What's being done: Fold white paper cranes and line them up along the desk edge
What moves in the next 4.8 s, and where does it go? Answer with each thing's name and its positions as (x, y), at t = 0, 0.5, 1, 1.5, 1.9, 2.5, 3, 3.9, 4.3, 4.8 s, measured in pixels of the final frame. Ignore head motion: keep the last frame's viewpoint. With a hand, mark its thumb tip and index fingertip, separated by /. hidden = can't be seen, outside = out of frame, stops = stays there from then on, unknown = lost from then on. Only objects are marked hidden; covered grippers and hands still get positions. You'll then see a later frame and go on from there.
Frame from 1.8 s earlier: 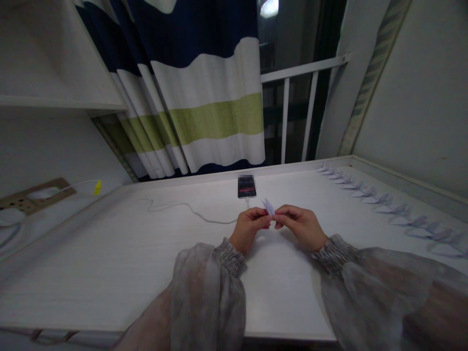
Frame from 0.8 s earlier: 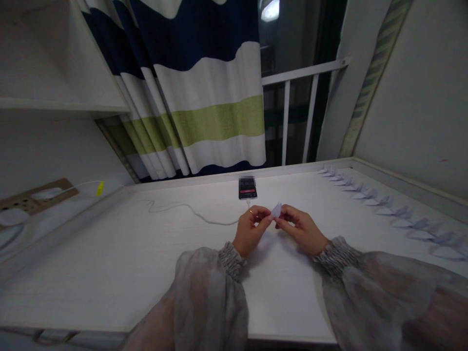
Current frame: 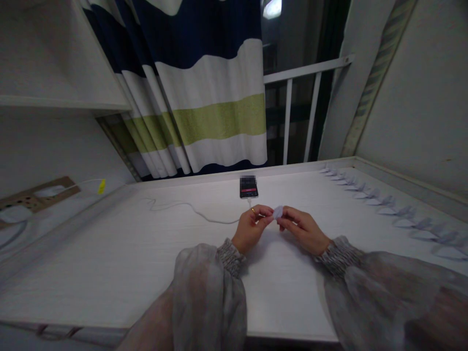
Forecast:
left hand: (275, 218)/(271, 218) (273, 215)/(265, 207) (275, 217)/(263, 207) (277, 221)/(270, 211) (278, 221)/(275, 220) (281, 225)/(275, 226) (284, 228)/(278, 222) (275, 220)/(268, 208) (277, 222)/(272, 214) (274, 220)/(273, 216)
right hand: (277, 219)/(277, 224) (279, 216)/(277, 222) (278, 217)/(279, 225) (275, 220)/(277, 227) (274, 220)/(275, 228) (274, 219)/(276, 220) (276, 215)/(280, 216) stops

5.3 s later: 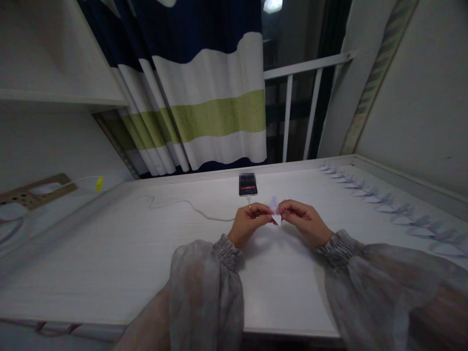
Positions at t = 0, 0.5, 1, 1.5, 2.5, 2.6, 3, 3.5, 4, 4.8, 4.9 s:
left hand: (275, 218)/(273, 213) (277, 218)/(264, 208) (274, 217)/(260, 206) (275, 217)/(259, 207) (275, 217)/(258, 206) (275, 218)/(258, 206) (273, 214)/(257, 204) (276, 217)/(257, 206) (272, 214)/(257, 207) (273, 212)/(272, 213) (274, 211)/(271, 212)

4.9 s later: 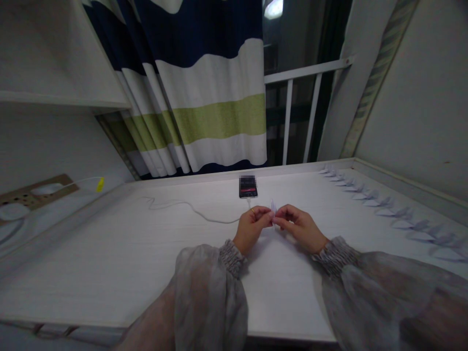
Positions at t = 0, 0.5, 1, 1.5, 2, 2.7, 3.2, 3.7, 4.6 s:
left hand: (274, 214)/(272, 215) (275, 216)/(269, 214) (276, 218)/(272, 215) (275, 216)/(269, 209) (275, 218)/(269, 209) (274, 220)/(270, 215) (270, 219)/(269, 216) (275, 218)/(260, 208) (272, 218)/(262, 211)
right hand: (273, 219)/(277, 221) (272, 222)/(274, 219) (277, 217)/(279, 211) (276, 218)/(279, 211) (276, 217)/(280, 214) (278, 218)/(277, 218) (280, 222)/(274, 223) (276, 217)/(279, 212) (275, 217)/(277, 218)

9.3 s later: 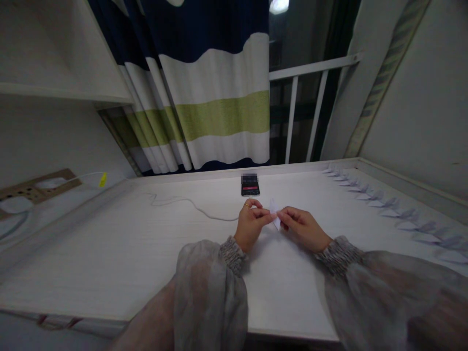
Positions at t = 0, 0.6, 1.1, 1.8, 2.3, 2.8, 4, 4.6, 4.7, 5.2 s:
white folded paper crane: (275, 214) (280, 212) (278, 217) (272, 212) (277, 220) (280, 226) (278, 234) (278, 232) stops
left hand: (278, 215)/(260, 208) (278, 214)/(268, 205) (281, 219)/(281, 217) (276, 213)/(275, 213) (281, 221)/(281, 220) (285, 225)/(283, 225) (288, 229)/(286, 230) (287, 224)/(283, 227) (286, 223)/(283, 226) (286, 219)/(283, 221)
right hand: (277, 213)/(282, 225) (281, 210)/(281, 216) (278, 217)/(278, 222) (278, 215)/(278, 218) (284, 212)/(280, 213) (286, 216)/(285, 218) (287, 222)/(288, 226) (289, 220)/(285, 223) stops

